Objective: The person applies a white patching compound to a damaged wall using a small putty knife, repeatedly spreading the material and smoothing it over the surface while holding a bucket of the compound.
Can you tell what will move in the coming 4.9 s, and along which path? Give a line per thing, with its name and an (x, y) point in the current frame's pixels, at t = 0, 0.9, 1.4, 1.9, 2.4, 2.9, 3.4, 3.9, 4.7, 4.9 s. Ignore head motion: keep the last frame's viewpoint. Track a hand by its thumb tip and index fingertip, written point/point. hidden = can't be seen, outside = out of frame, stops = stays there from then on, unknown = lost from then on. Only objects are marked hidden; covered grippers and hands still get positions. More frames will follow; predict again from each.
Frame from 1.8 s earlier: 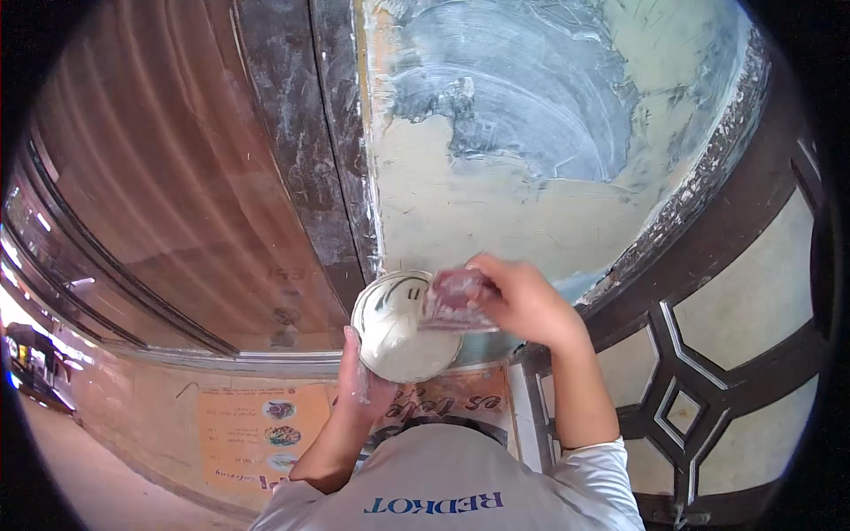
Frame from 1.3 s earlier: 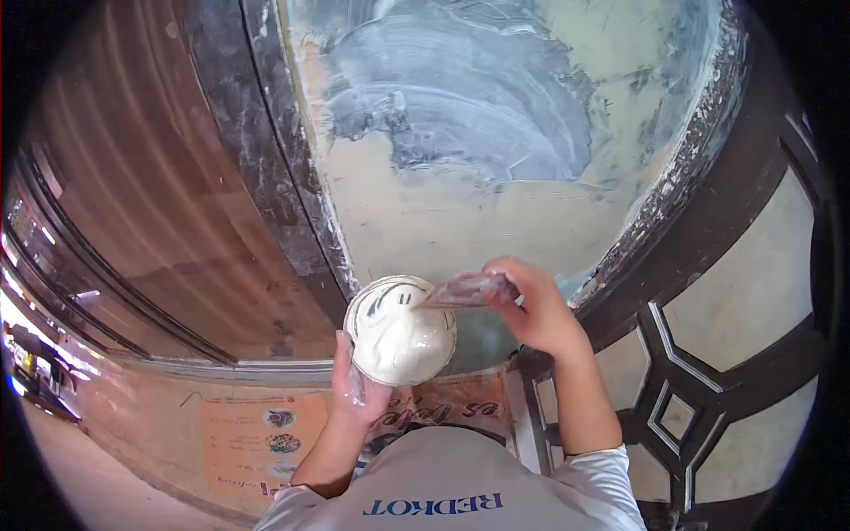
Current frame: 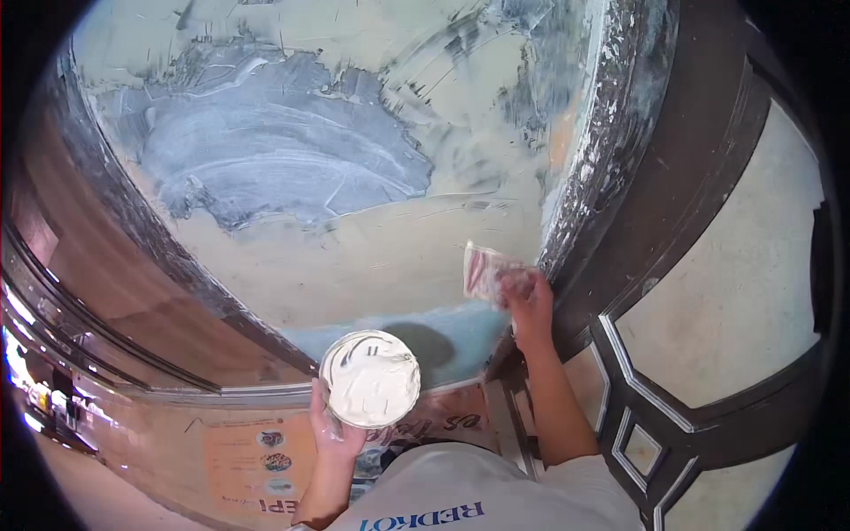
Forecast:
small bucket of white compound: (369, 378) (368, 380) (347, 380) (326, 379) (324, 376) (329, 372) (337, 373) (347, 370) (380, 365) (374, 370)
red plastic putty scraper: (494, 276) (531, 247) (461, 238) (515, 252) (518, 241) (522, 238) (521, 277) (513, 214) (470, 277) (467, 322)
left hand: (313, 380)/(345, 357) (309, 381)/(339, 358) (288, 381)/(320, 357) (269, 376)/(302, 354) (269, 368)/(303, 348) (275, 363)/(307, 343) (279, 364)/(315, 344) (290, 359)/(323, 341) (322, 356)/(355, 338) (319, 362)/(352, 344)
right hand: (498, 287)/(502, 277) (544, 252)/(547, 244) (474, 242)/(480, 241) (532, 262)/(537, 253) (526, 247)/(528, 239) (530, 251)/(537, 242) (531, 290)/(538, 282) (518, 256)/(513, 228) (472, 305)/(458, 286) (468, 345)/(459, 328)

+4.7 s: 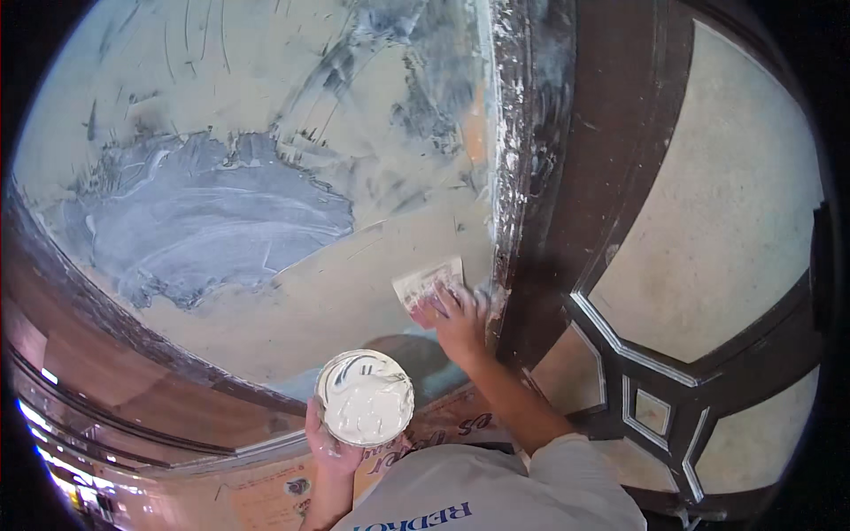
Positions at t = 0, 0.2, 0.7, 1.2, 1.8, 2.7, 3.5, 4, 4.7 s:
small bucket of white compound: (364, 397) (360, 403) (356, 409) (322, 425) (294, 442) (274, 451) hidden hidden (280, 426)
red plastic putty scraper: (430, 291) (442, 333) (393, 279) (363, 285) (340, 336) (254, 336) (307, 375) (290, 385) (347, 365)
left hand: (308, 402)/(334, 377) (306, 408)/(333, 383) (302, 415)/(329, 391) (273, 429)/(297, 406) (251, 446)/(270, 425) (236, 455)/(253, 435) unknown
right hand: (440, 317)/(421, 302) (449, 354)/(435, 340) (401, 320)/(381, 303) (372, 330)/(350, 316) (358, 371)/(334, 357) (277, 369)/(245, 356) (318, 383)/(321, 364) (307, 398)/(307, 373) (373, 373)/(355, 361)

